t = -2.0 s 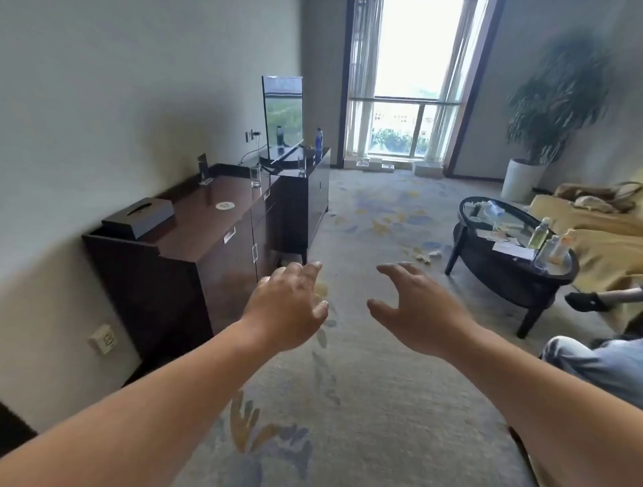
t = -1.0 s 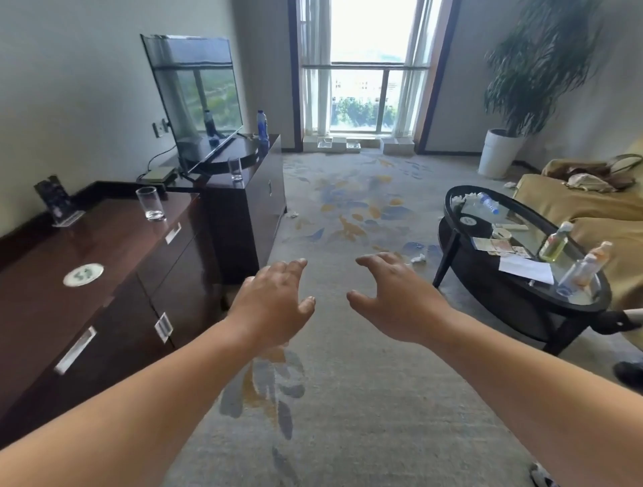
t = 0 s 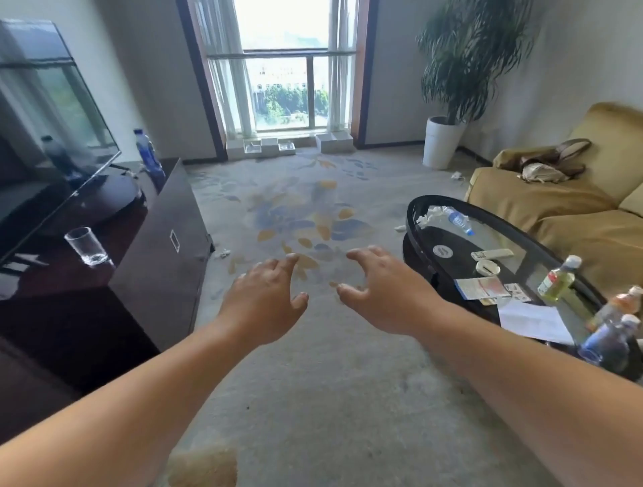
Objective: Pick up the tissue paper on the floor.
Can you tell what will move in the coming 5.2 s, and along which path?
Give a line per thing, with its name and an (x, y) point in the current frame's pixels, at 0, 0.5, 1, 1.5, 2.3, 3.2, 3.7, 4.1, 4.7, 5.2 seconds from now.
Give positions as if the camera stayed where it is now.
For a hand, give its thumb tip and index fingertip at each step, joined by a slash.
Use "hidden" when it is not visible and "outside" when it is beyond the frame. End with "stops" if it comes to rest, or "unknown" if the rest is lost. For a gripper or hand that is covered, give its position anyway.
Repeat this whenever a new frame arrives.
crumpled white tissue: (375, 309) (375, 309) (375, 309) (375, 309) (375, 309) (375, 309) (378, 308) (392, 290) (386, 275) (393, 279)
left hand: (307, 289)/(295, 245) (334, 212)/(328, 189) (373, 187)/(371, 170) (408, 174)/(406, 163) (388, 222)/(387, 215) (379, 302)/(379, 298) (373, 309)/(376, 306) (387, 294)/(392, 289) (380, 276)/(381, 272) (389, 280)/(391, 275)
right hand: (334, 282)/(344, 244) (354, 207)/(363, 192) (383, 186)/(393, 179) (421, 170)/(426, 168) (395, 212)/(399, 213) (382, 277)/(386, 276) (384, 281)/(389, 280) (388, 280)/(391, 278) (389, 275)/(394, 273) (389, 275)/(393, 272)

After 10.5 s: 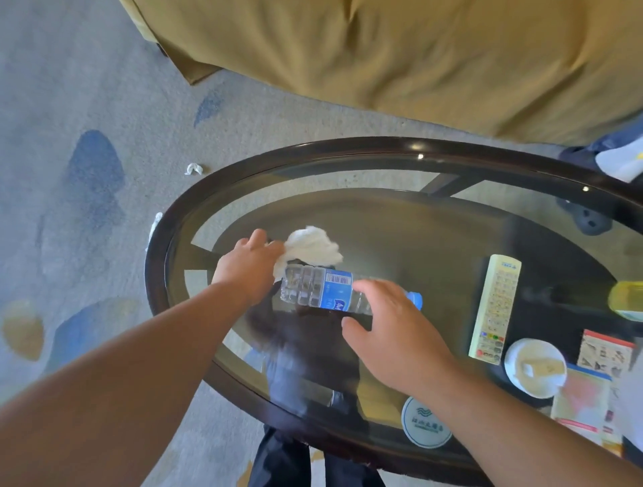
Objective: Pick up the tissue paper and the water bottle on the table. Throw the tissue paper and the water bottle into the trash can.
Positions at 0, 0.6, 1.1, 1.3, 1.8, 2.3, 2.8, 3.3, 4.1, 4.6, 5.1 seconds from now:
large wrinkled white tissue: (307, 248) (269, 254) (262, 258) (261, 266) (249, 274) outside hidden hidden hidden hidden hidden
clear water bottle with blue label: (344, 291) (344, 291) (345, 291) (345, 293) (329, 245) outside hidden hidden hidden hidden hidden
left hand: (265, 276)/(281, 249) (254, 258)/(277, 246) (248, 264)/(262, 255) (250, 274)/(261, 266) (237, 279)/(243, 260) unknown
right hand: (346, 310)/(350, 276) (338, 304)/(344, 325) (331, 303)/(350, 268) (333, 314)/(339, 262) (309, 290)/(339, 241) unknown

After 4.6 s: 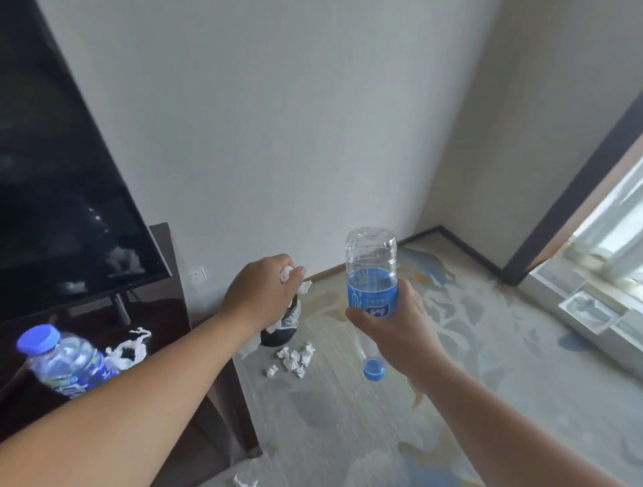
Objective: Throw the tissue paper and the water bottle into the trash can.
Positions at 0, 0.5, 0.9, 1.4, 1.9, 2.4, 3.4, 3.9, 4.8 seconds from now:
large wrinkled white tissue: (286, 301) (265, 283) (253, 283) (261, 300) (271, 327) (260, 314) stops
clear water bottle with blue label: (372, 296) (342, 237) (310, 236) (293, 258) (292, 286) (289, 291) (267, 310) stops
left hand: (299, 263)/(282, 283) (299, 214)/(287, 222) (262, 214)/(263, 216) (261, 238)/(256, 241) (267, 269)/(260, 272) (260, 272)/(249, 276) (265, 284)/(254, 290) (284, 325)/(272, 329) (289, 357)/(279, 357)
right hand: (348, 307)/(374, 285) (340, 210)/(350, 197) (304, 201)/(309, 188) (281, 220)/(284, 211) (280, 256)/(281, 246) (276, 263)/(277, 252) (292, 274)/(289, 264) (299, 309)/(295, 298) (311, 340)/(306, 327)

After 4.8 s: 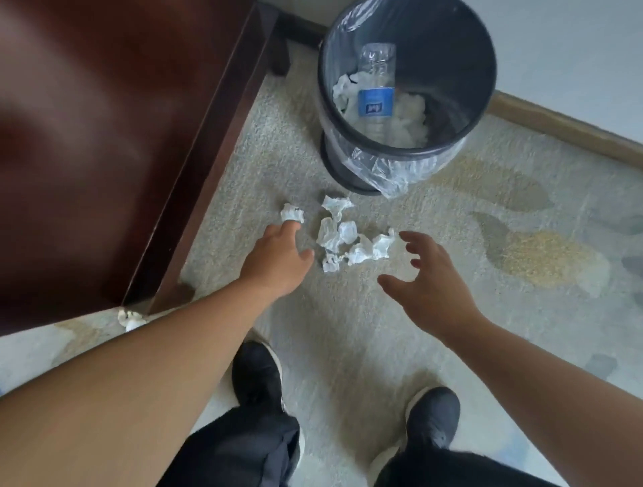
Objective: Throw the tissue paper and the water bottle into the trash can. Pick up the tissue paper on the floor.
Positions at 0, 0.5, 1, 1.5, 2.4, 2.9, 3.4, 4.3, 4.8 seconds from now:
bunch of white tissue scraps: (336, 224) (336, 224) (335, 225) (342, 235) (320, 249) (341, 191) (401, 97) hidden hidden
crumpled white tissue piece: (369, 248) (369, 248) (369, 248) (367, 246) (356, 256) (357, 225) (448, 102) hidden hidden
left hand: (310, 245)/(297, 221) (303, 205)/(303, 203) (323, 216)/(322, 203) (335, 237)/(339, 223) (314, 249)/(315, 252) (345, 192)/(337, 202) (422, 3)/(410, 29) (108, 352)/(129, 352) (77, 394)/(82, 389)
right hand: (378, 274)/(401, 230) (373, 242)/(388, 211) (365, 242)/(376, 211) (364, 248)/(372, 218) (358, 256)/(355, 244) (363, 221)/(361, 235) (466, 12)/(443, 53) (162, 302)/(149, 276) (123, 372)/(114, 351)

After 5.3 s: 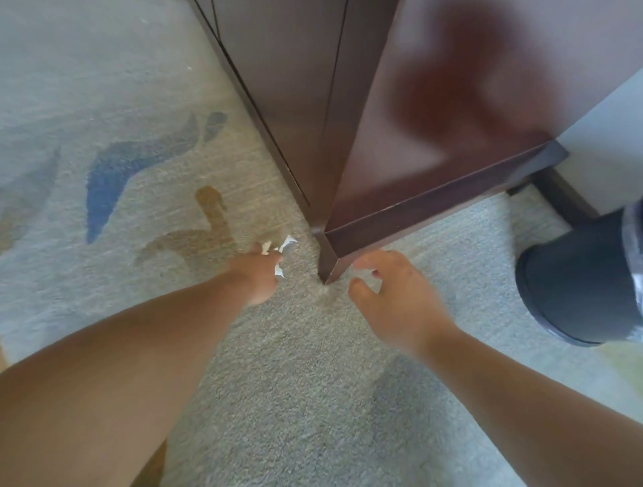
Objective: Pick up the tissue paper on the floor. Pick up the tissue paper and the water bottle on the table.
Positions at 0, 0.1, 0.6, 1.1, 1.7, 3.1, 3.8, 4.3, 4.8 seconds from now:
left hand: (274, 275)/(281, 251) (275, 273)/(290, 249) (252, 262)/(257, 252) unknown
right hand: (350, 277)/(348, 268) (345, 279)/(343, 269) (334, 241)/(329, 231) unknown

